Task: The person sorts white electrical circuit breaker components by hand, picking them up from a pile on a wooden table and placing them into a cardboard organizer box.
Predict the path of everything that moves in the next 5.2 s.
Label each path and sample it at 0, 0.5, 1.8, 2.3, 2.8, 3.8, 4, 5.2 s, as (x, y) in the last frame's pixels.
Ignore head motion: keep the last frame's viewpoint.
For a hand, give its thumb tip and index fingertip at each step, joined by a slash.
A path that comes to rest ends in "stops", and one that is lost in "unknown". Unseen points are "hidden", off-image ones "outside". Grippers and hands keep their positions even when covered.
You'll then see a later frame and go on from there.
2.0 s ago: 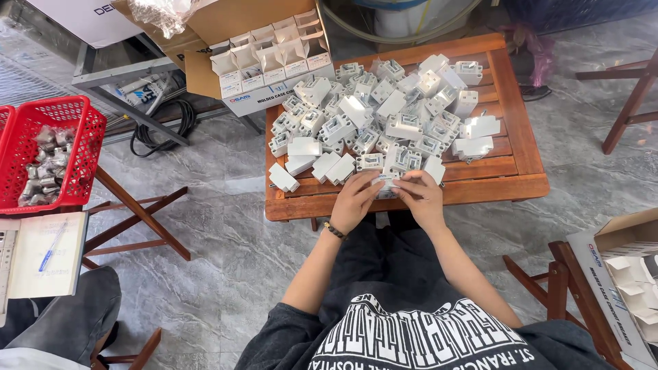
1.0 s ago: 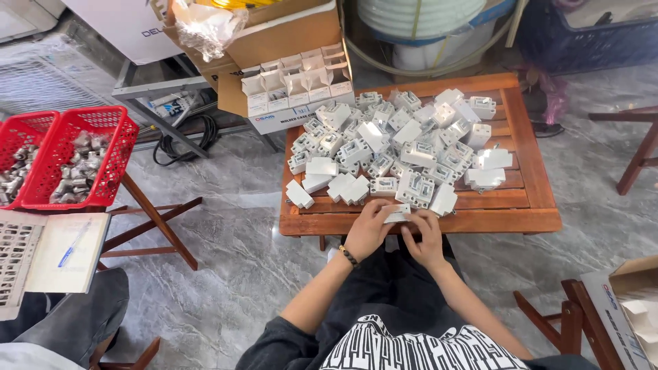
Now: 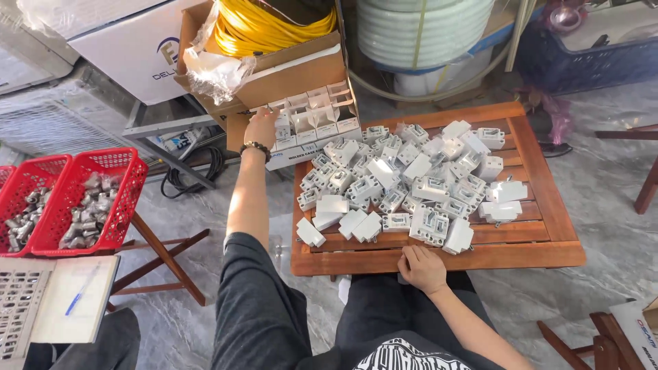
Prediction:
small white cardboard box with open flap: hidden hidden hidden (285, 127) (337, 130) (508, 239) (505, 237) (512, 245)
left hand: (274, 129)/(278, 111) (268, 124)/(273, 106) (274, 145)/(288, 132) (297, 139)/(298, 126) (320, 143)/(316, 149) (413, 275)/(411, 248) (399, 273)/(396, 248) (425, 204)/(426, 181)
right hand: (405, 254)/(405, 254) (405, 254)/(406, 255) (406, 256)/(407, 256) (405, 255)/(407, 257) (401, 255)/(404, 256) (499, 247)/(513, 228) (498, 247)/(512, 225) (428, 292)/(426, 280)

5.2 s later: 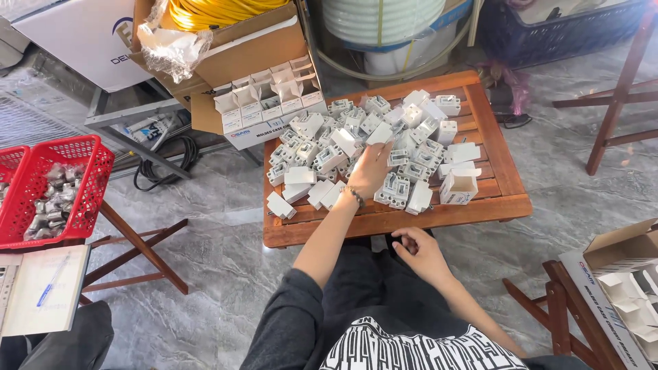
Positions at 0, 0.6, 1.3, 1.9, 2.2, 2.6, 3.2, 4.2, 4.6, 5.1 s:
white circuit breaker: (394, 157) (388, 201) (388, 217) (394, 214) (394, 210) (390, 208) (391, 208) (389, 212) (385, 222) (389, 216)
left hand: (392, 167)/(390, 144) (393, 212)/(374, 191) (401, 237)/(390, 202) (404, 233)/(398, 217) (405, 230)/(400, 218) (400, 217)/(371, 176) (398, 222)/(383, 185) (397, 218)/(376, 186) (362, 201)/(365, 183) (376, 225)/(372, 199)
right hand: (395, 244)/(393, 235) (408, 200)/(390, 191) (395, 200)/(377, 205) (403, 192)/(387, 206) (404, 191)/(387, 201) (401, 188)/(377, 198) (405, 186)/(384, 199) (398, 193)/(377, 204) (393, 196)/(376, 210) (420, 187)/(376, 204)

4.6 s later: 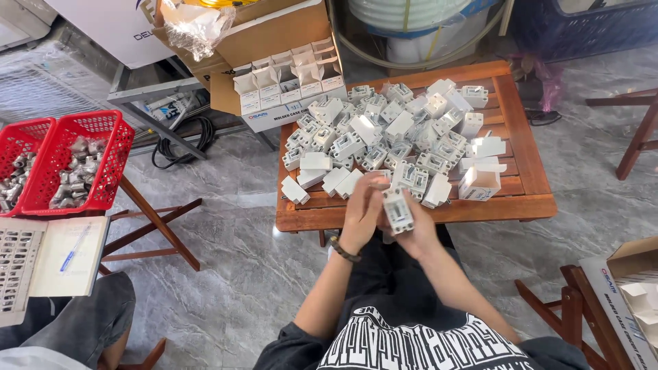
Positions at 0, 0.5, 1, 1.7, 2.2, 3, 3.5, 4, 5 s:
white circuit breaker: (398, 212) (402, 206) (396, 196) (397, 197) (394, 197) (391, 201) (389, 198) stops
left hand: (376, 188)/(380, 170) (388, 214)/(386, 187) (389, 208)/(378, 187) (391, 208)/(377, 184) (390, 208)/(377, 186) (396, 211)/(384, 190) (388, 207)/(376, 189) (388, 208)/(378, 190) (385, 205)/(373, 184)
right hand: (408, 185)/(389, 199) (436, 178)/(390, 192) (419, 194)/(407, 177) (423, 193)/(404, 180) (416, 191)/(394, 184) (408, 200)/(388, 204) (403, 200)/(384, 203) (422, 200)/(405, 184) (410, 202)/(399, 187)

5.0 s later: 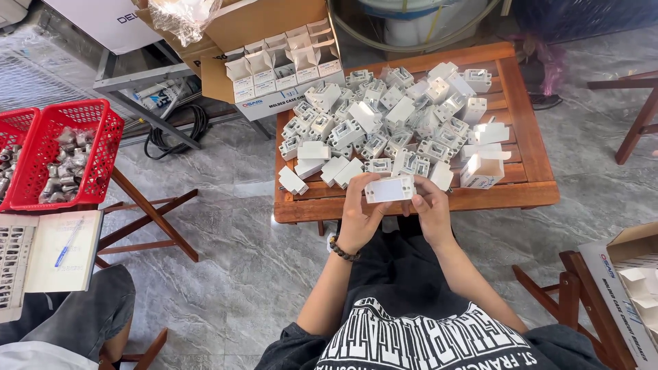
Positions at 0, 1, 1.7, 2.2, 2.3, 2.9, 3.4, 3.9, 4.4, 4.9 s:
small white cardboard box with open flap: (481, 171) (481, 171) (481, 171) (481, 171) (481, 169) (422, 184) (386, 189) (386, 187) (385, 195) (385, 196)
white circuit breaker: (390, 189) (397, 187) (396, 185) (386, 183) (389, 183) (369, 181) (381, 213) (371, 189) stops
left hand: (389, 198)/(376, 175) (396, 201)/(376, 169) (393, 200)/(381, 179) (384, 196)/(372, 179) (386, 196)/(373, 179) (365, 191)/(354, 173) (382, 221)/(386, 196) (373, 201)/(370, 174) (370, 197)/(369, 174) (373, 194)/(379, 177)
right hand: (414, 194)/(402, 178) (420, 185)/(396, 195) (409, 192)/(385, 205) (492, 168)/(514, 157) (482, 171)/(514, 145) (438, 176)/(439, 163) (390, 187)/(400, 193) (397, 193)/(387, 183) (383, 202)/(383, 172) (380, 204)/(382, 171)

